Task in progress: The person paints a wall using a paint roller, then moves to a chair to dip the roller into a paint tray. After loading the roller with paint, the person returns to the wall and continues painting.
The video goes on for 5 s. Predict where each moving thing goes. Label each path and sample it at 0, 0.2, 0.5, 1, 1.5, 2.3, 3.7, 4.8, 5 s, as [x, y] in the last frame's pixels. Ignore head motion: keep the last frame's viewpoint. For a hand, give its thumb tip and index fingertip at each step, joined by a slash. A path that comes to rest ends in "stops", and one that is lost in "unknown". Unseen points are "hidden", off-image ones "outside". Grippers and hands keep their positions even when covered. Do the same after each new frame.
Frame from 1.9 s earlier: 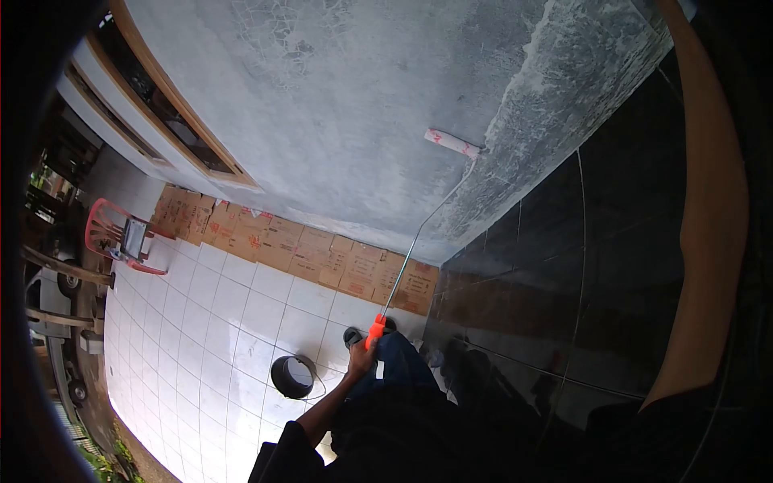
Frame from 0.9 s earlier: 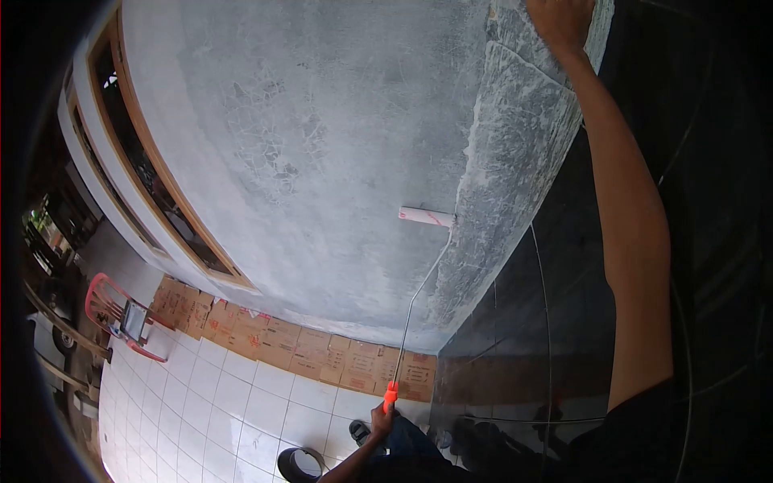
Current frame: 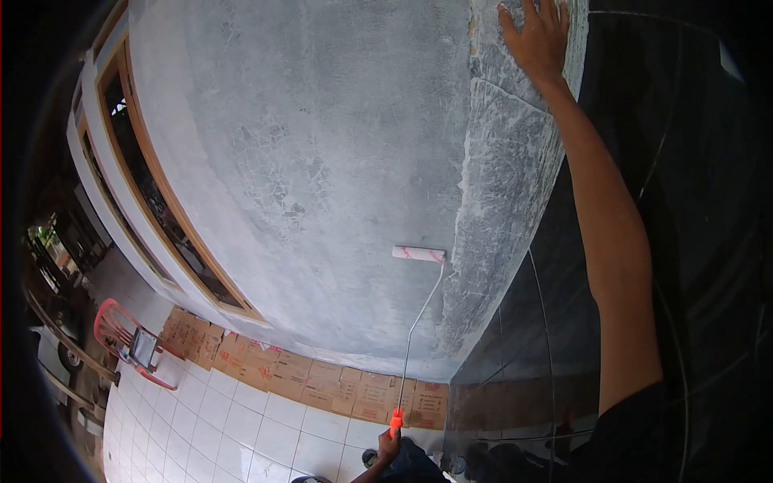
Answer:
long paint roller with orange handle: [409, 336] [417, 278] [431, 183] [433, 179] [432, 229] [409, 227] [395, 286] [401, 335] [402, 322]
left hand: [397, 425]/[397, 434] [403, 389]/[405, 400] [411, 336]/[413, 355] [419, 337]/[421, 354] [420, 366]/[423, 380] [407, 366]/[414, 383] [387, 393]/[390, 407] [386, 429]/[386, 443] [388, 422]/[390, 435]
right hand: [506, 9]/outside [506, 9]/outside [506, 10]/outside [507, 10]/outside [508, 11]/outside [509, 13]/outside [489, 171]/[499, 146] stops

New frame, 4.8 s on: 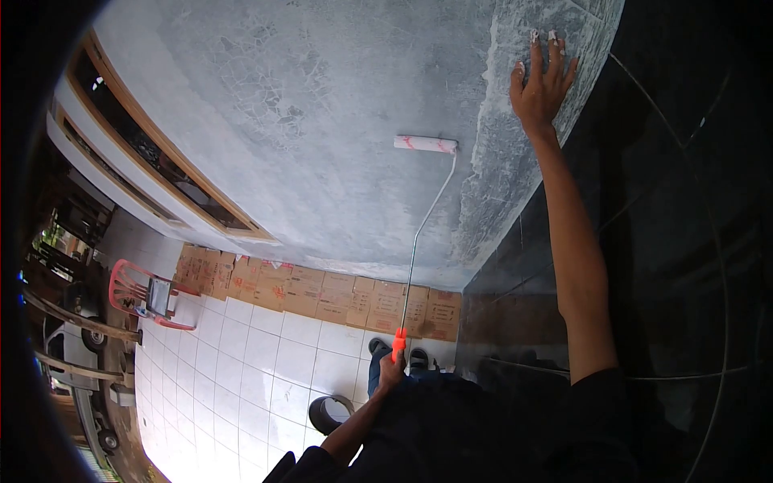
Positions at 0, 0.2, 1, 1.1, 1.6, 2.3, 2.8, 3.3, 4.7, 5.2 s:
long paint roller with orange handle: [415, 243] [417, 228] [405, 266] [406, 267] [401, 280] [369, 273] [372, 283] [372, 276] [349, 181] [298, 147]
left hand: [401, 347]/[402, 361] [403, 339]/[405, 354] [375, 380]/[374, 396] [377, 385]/[375, 403] [377, 390]/[375, 414] [345, 382]/[349, 407] [348, 377]/[348, 401] [350, 381]/[353, 405] [351, 325]/[367, 343] [323, 298]/[344, 319]

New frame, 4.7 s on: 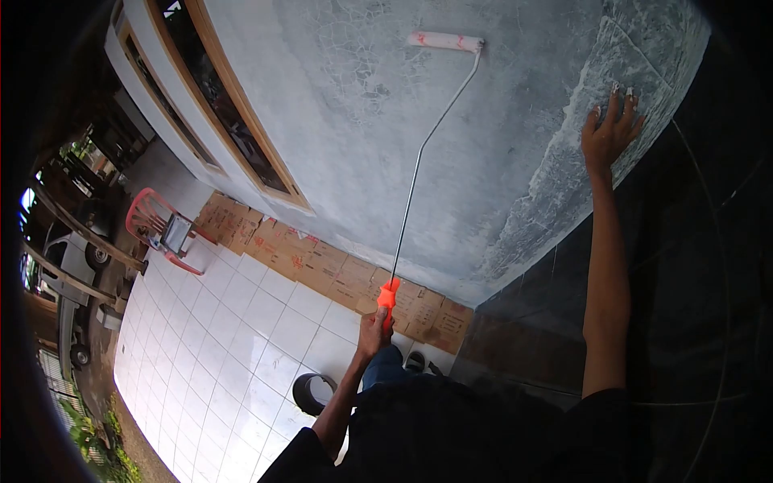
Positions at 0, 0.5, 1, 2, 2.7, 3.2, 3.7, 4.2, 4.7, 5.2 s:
long paint roller with orange handle: [417, 169] [380, 123] [389, 205] [378, 96] [404, 133] [414, 170] [414, 100] [409, 195] [414, 198] [418, 213]
left hand: [382, 305]/[390, 328] [365, 271]/[378, 297] [359, 315]/[360, 334] [331, 245]/[334, 271] [369, 275]/[371, 298] [383, 291]/[384, 311] [372, 244]/[371, 269] [374, 305]/[373, 323] [378, 305]/[376, 323] [373, 314]/[371, 329]

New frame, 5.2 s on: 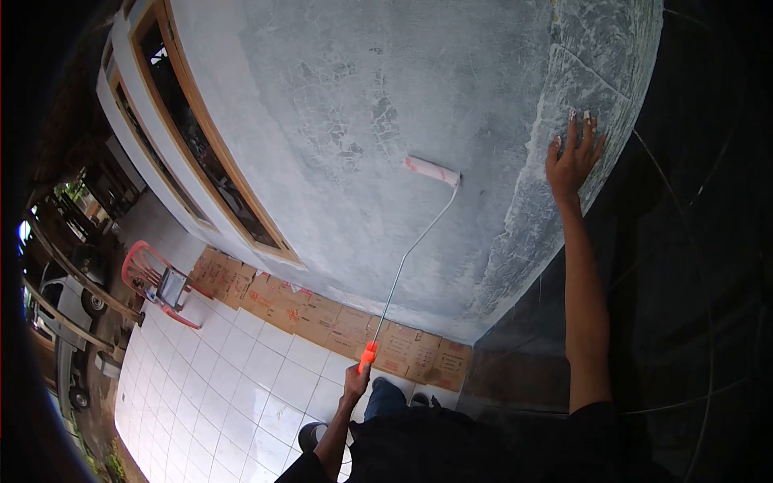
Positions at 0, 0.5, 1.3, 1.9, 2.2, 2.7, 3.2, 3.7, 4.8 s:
long paint roller with orange handle: [402, 262] [436, 258] [438, 290] [448, 290] [461, 246] [407, 32] [394, 41] [431, 53] [460, 23]
left hand: [368, 361]/[368, 375] [404, 368]/[402, 383] [411, 382]/[408, 396] [422, 386]/[422, 402] [445, 366]/[449, 382] [401, 211]/[411, 248] [363, 226]/[366, 266] [414, 238]/[414, 271] [422, 223]/[417, 264]

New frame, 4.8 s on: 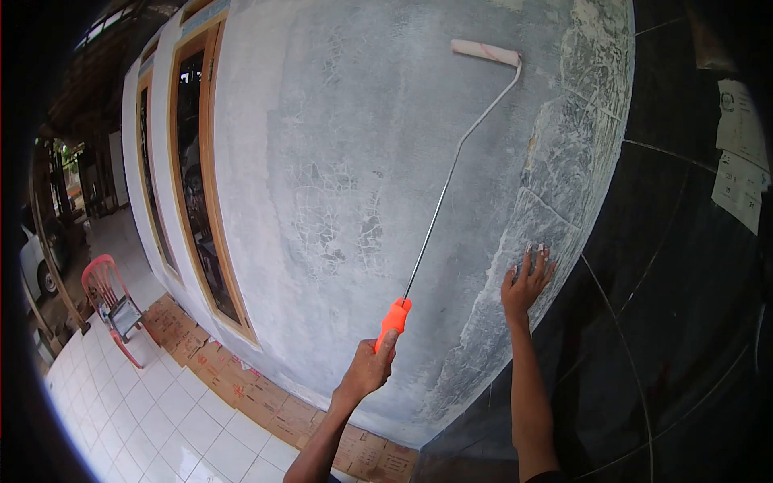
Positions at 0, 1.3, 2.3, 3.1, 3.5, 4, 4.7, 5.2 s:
long paint roller with orange handle: [453, 169] [530, 191] [421, 76] [424, 49] [396, 227] [374, 245] [344, 318] [334, 344]
left hand: [395, 330]/[386, 362] [480, 341]/[475, 367] [378, 189]/[370, 234] [381, 159]/[369, 207] [353, 364]/[352, 389] [340, 375]/[343, 399] [309, 413]/[312, 430] [300, 426]/[303, 442]

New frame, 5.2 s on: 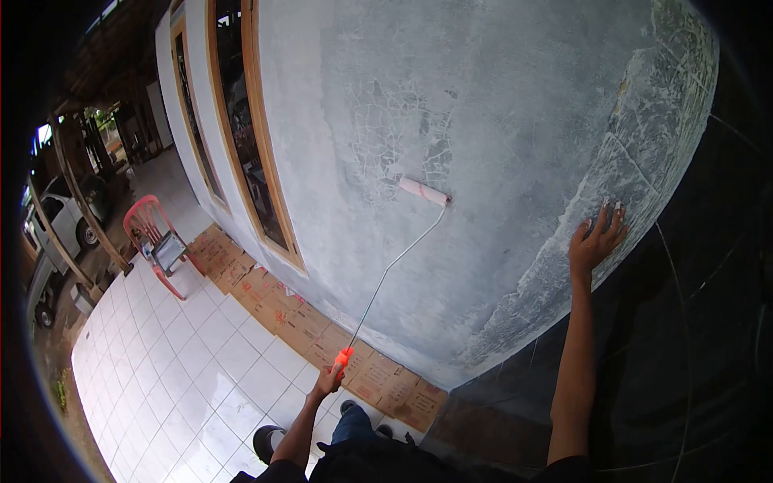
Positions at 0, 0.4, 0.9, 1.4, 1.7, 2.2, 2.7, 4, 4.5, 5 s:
long paint roller with orange handle: [384, 275] [394, 203] [385, 270] [386, 256] [385, 259] [373, 248] [374, 203] [372, 289] [373, 264] [372, 337]
left hand: [338, 360]/[338, 377] [338, 314]/[339, 335] [341, 363]/[340, 381] [347, 352]/[349, 371] [349, 359]/[352, 379] [338, 342]/[341, 361] [331, 315]/[335, 337] [337, 377]/[337, 396] [334, 356]/[336, 376] [327, 407]/[321, 425]

